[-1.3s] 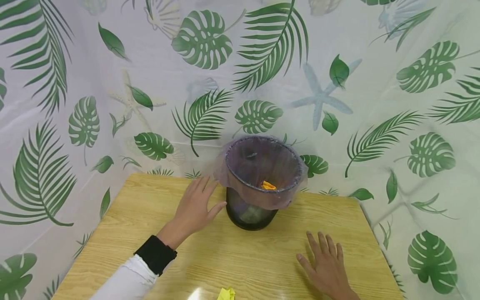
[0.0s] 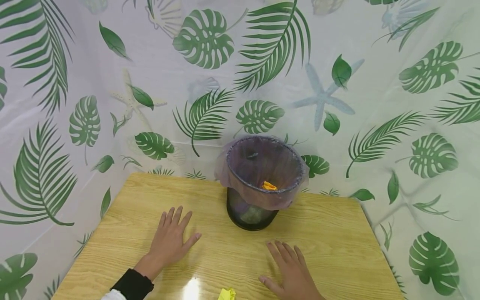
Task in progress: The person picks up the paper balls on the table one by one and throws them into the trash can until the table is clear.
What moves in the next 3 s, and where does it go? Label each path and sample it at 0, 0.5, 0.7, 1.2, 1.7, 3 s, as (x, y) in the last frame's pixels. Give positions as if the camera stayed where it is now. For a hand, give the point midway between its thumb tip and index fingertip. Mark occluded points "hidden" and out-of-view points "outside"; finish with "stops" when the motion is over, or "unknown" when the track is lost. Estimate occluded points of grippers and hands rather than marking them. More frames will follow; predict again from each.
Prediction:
right hand: (269, 248) (238, 269) (228, 276) (219, 289) (225, 296) unknown

